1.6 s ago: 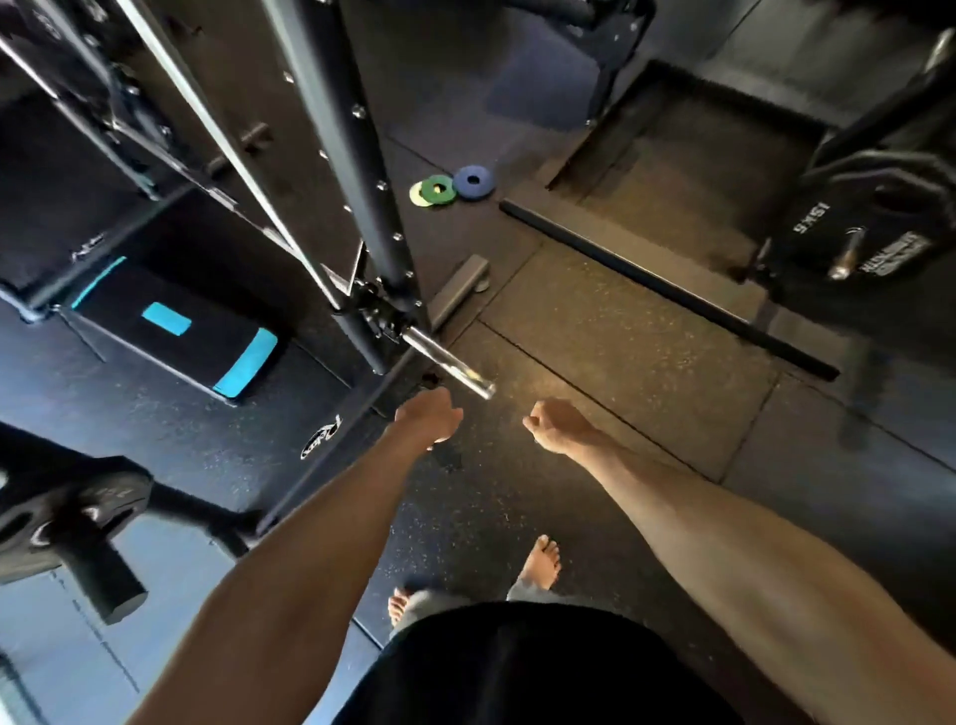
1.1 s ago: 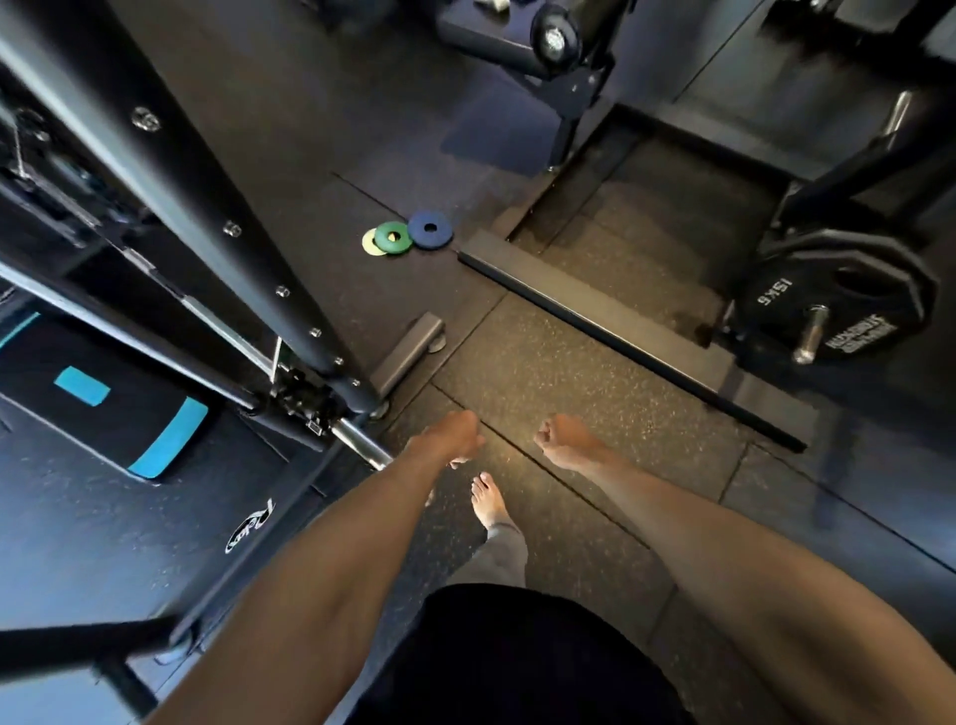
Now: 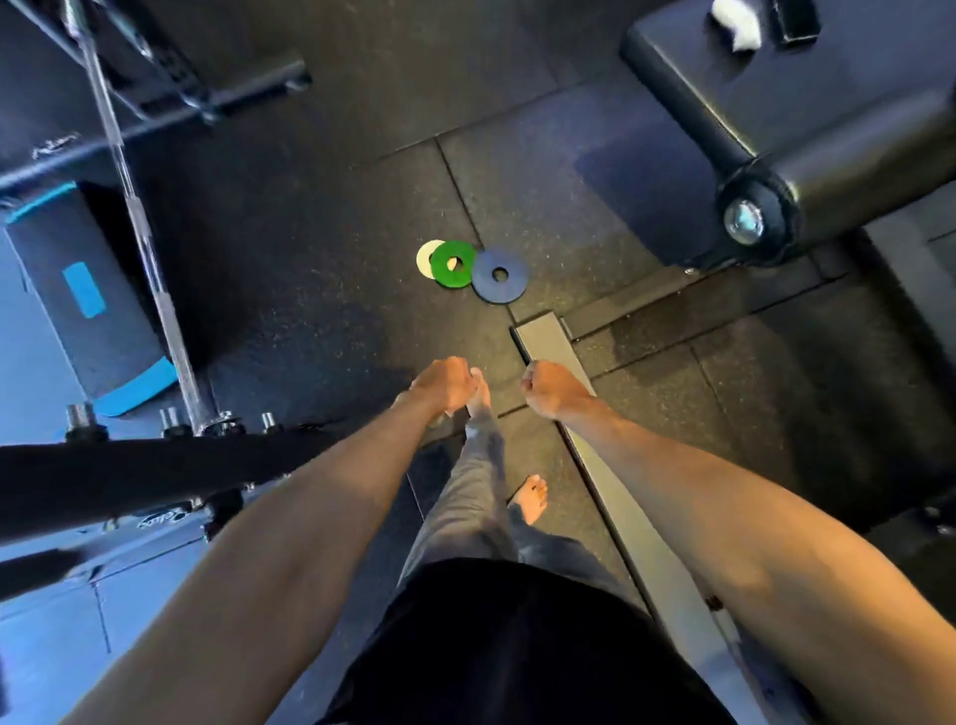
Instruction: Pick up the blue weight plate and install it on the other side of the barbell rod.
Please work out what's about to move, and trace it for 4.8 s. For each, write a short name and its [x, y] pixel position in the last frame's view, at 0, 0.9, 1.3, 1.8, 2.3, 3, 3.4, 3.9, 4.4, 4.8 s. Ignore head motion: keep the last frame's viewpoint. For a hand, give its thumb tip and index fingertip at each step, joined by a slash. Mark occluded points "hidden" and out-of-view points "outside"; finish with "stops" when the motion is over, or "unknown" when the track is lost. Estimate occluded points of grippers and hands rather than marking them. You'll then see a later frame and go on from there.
blue weight plate: [500, 275] [500, 275] [499, 274] [500, 283] [462, 272] [409, 453] [373, 643] outside outside outside
left hand: [472, 378]/[466, 392] [475, 282]/[468, 296] [492, 273]/[471, 292] [485, 277]/[474, 300] [444, 268]/[437, 273] [356, 453]/[385, 476] [294, 661]/[349, 654] outside outside outside
right hand: [522, 382]/[529, 392] [519, 261]/[524, 262] [508, 267]/[530, 258] [504, 277]/[527, 266] [475, 247]/[490, 271] [410, 434]/[417, 419] [322, 631]/[351, 614] outside outside outside

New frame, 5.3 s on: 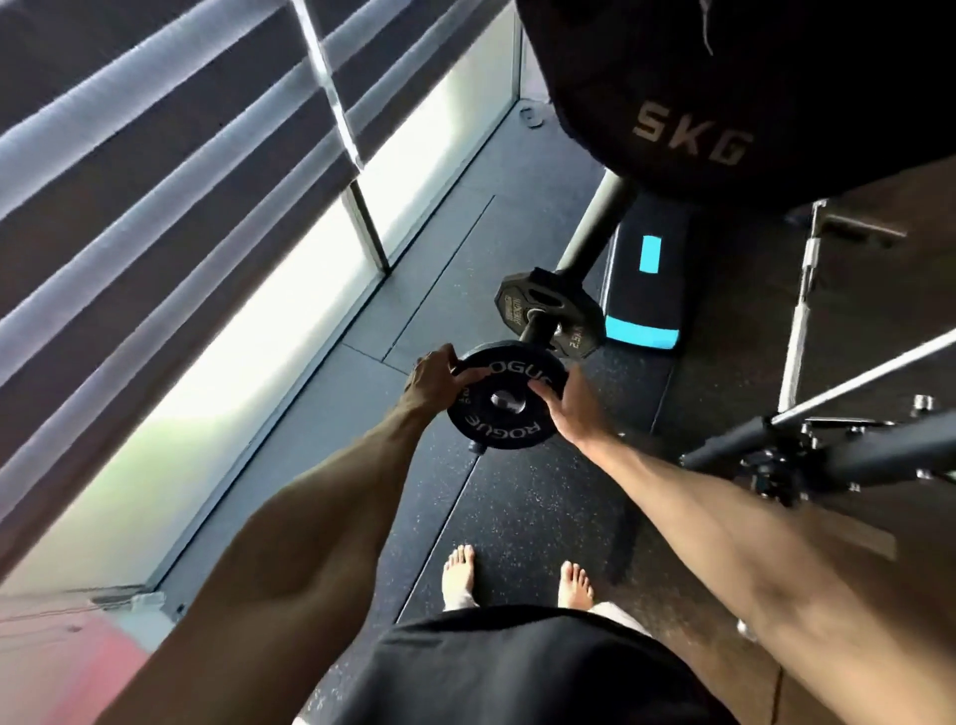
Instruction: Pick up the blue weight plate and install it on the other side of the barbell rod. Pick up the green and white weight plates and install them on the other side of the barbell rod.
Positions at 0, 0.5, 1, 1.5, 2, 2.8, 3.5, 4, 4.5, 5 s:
blue weight plate: [508, 396] [519, 372] [542, 327] [539, 330] [539, 330] hidden hidden hidden hidden hidden
left hand: [490, 369]/[455, 371] [488, 353]/[475, 342] [515, 311]/[512, 288] [480, 362]/[464, 368] [588, 547]/[572, 548] outside outside outside outside outside
right hand: [532, 377]/[553, 380] [529, 381]/[565, 376] [561, 344]/[591, 350] [561, 388]/[572, 410] [651, 574]/[658, 599] outside outside outside outside outside

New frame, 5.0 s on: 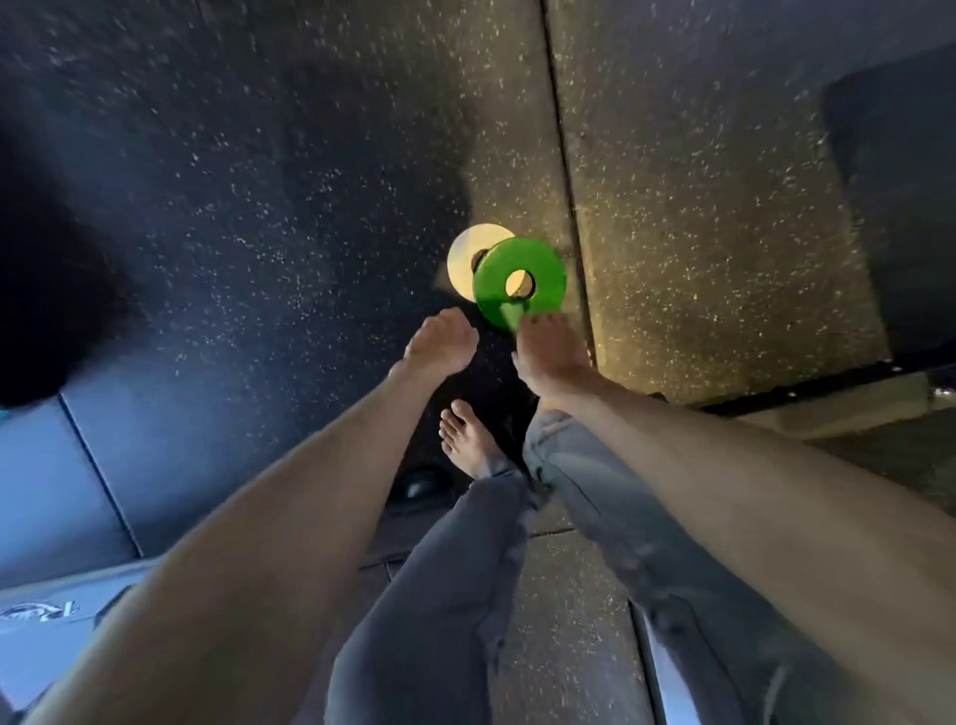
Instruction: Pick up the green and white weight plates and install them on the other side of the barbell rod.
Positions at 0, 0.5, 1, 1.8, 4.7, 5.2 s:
green weight plate: [520, 284] [523, 282] [606, 304] [635, 626] outside outside
small white weight plate: [476, 259] [476, 259] [484, 261] [476, 595] outside outside
left hand: [471, 327]/[459, 335] [458, 299]/[462, 280] [494, 304]/[484, 270] [450, 625]/[439, 598] outside outside
right hand: [523, 348]/[527, 329] [533, 326]/[535, 299] [574, 330]/[604, 316] [663, 654]/[675, 622] outside outside

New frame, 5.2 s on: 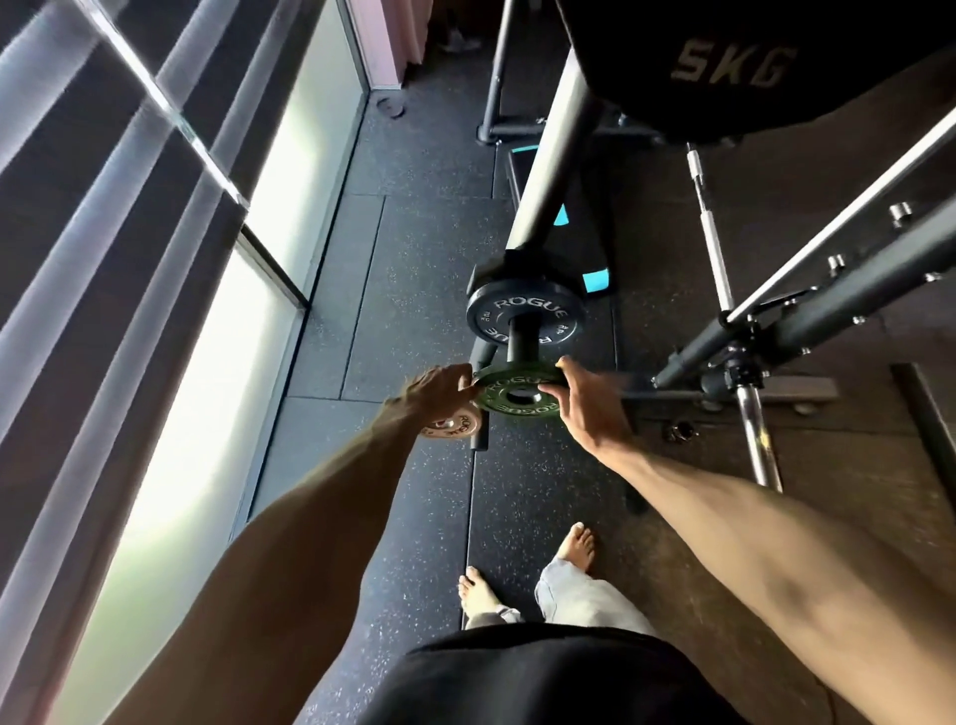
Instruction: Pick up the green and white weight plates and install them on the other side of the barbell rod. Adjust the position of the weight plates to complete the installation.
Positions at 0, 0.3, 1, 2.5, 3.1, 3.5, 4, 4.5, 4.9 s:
green weight plate: [521, 389] [517, 376] [532, 344] [525, 334] [528, 293] [529, 274] stops
small white weight plate: [448, 420] [451, 406] [515, 405] [524, 352] [527, 307] [529, 289] [528, 299] stops
left hand: [481, 384]/[467, 387] [474, 360]/[466, 377] [497, 334]/[500, 376] [516, 353]/[520, 352] [516, 315]/[516, 311] [514, 295]/[516, 291] [497, 287]/[494, 296] [423, 4]/[435, 33] outside
right hand: [548, 385]/[556, 373] [545, 369]/[552, 361] [548, 392]/[554, 403] [544, 357]/[534, 355] [546, 323]/[539, 318] [550, 303]/[545, 299] [553, 290]/[555, 300] [451, 119]/[475, 167] outside

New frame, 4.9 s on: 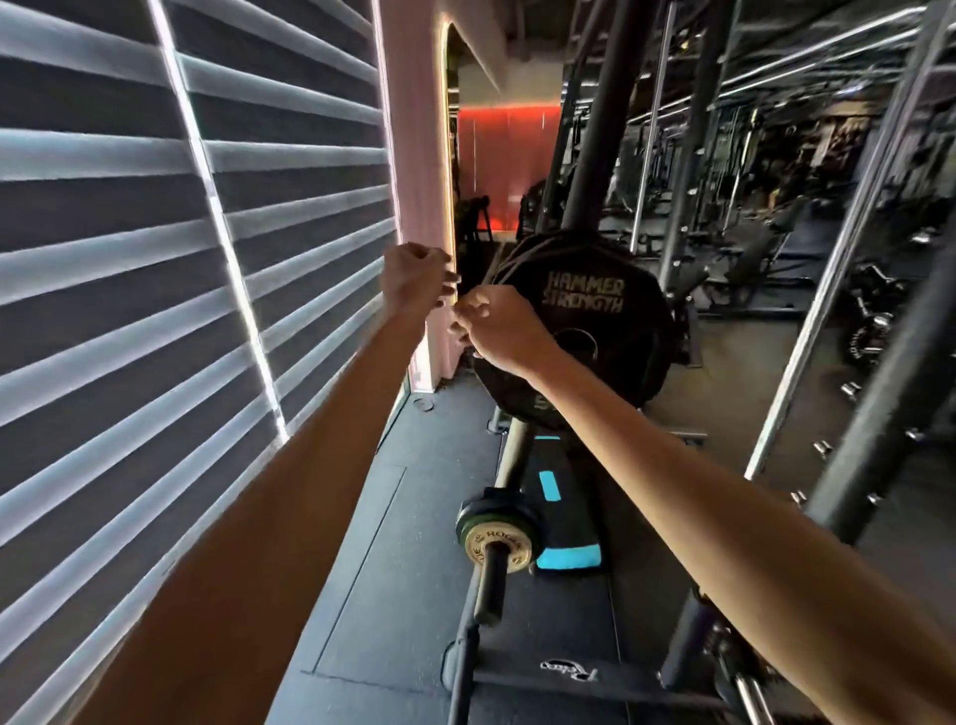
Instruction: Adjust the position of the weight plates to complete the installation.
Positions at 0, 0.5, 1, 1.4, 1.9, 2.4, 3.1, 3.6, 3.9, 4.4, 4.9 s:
left hand: [439, 260]/[453, 265] [546, 249]/[541, 252] [541, 266]/[524, 258] [564, 262]/[539, 237] [577, 263]/[539, 249] [550, 271]/[521, 261] [531, 279]/[507, 284] [511, 295]/[473, 273] [509, 287]/[478, 266] [515, 278]/[490, 259] [500, 299]/[490, 289]
right hand: [457, 307]/[455, 320] [642, 259]/[642, 252] [627, 281]/[634, 262] [644, 288]/[654, 267] [651, 299]/[653, 281] [649, 294]/[647, 278] [635, 274]/[636, 253] [650, 284]/[670, 253] [640, 276]/[653, 256] [634, 271]/[646, 253] [643, 294]/[651, 276]

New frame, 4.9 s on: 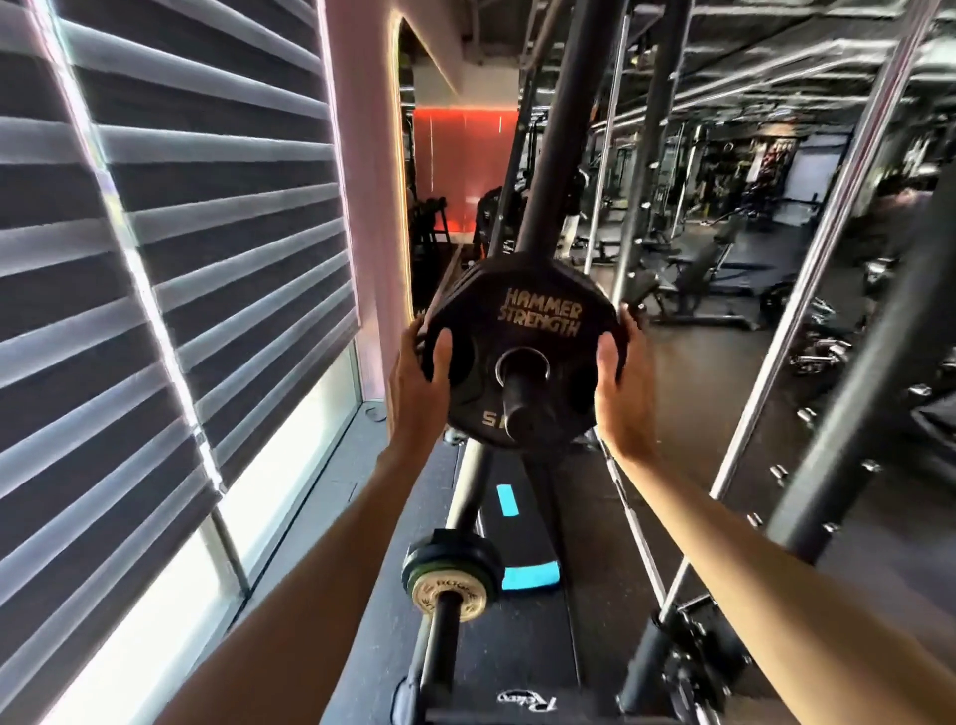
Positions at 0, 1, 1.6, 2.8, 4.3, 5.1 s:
left hand: [444, 334]/[433, 319] [262, 583]/[256, 592] [294, 430]/[292, 437] [391, 314]/[390, 318] [498, 297]/[499, 301] [488, 293]/[485, 297]
right hand: [609, 332]/[617, 309] [289, 585]/[300, 593] [315, 433]/[323, 443] [398, 318]/[400, 324] [487, 301]/[484, 305] [478, 287]/[479, 303]

